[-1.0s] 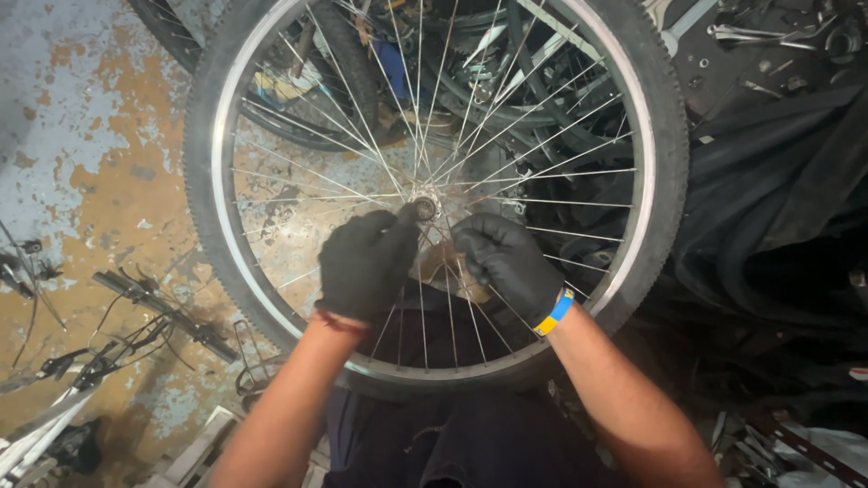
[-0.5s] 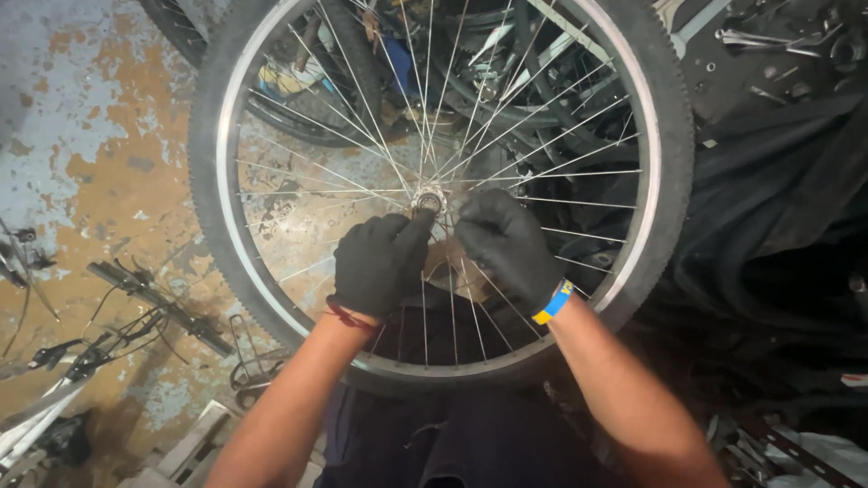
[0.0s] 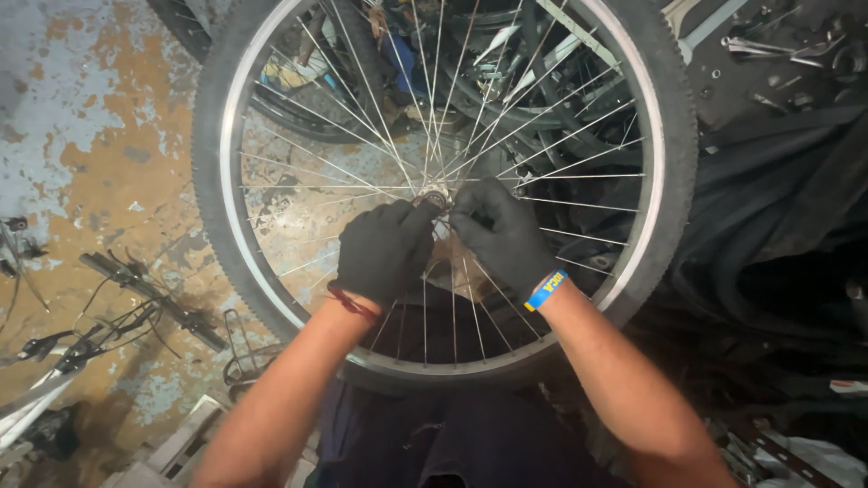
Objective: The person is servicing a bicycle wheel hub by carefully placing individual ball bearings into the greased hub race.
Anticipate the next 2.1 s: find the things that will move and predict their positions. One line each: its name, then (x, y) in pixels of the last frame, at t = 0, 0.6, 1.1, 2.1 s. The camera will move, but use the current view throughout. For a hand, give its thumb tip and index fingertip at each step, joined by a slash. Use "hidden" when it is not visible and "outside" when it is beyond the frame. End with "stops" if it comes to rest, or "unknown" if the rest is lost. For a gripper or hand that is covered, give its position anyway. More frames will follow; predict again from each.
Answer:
left hand: (428, 236)/(431, 211) (418, 260)/(415, 239) (428, 248)/(427, 216) (428, 246)/(435, 211)
right hand: (454, 216)/(459, 209) (436, 211)/(445, 197) (442, 214)/(447, 197) (452, 219)/(458, 190)

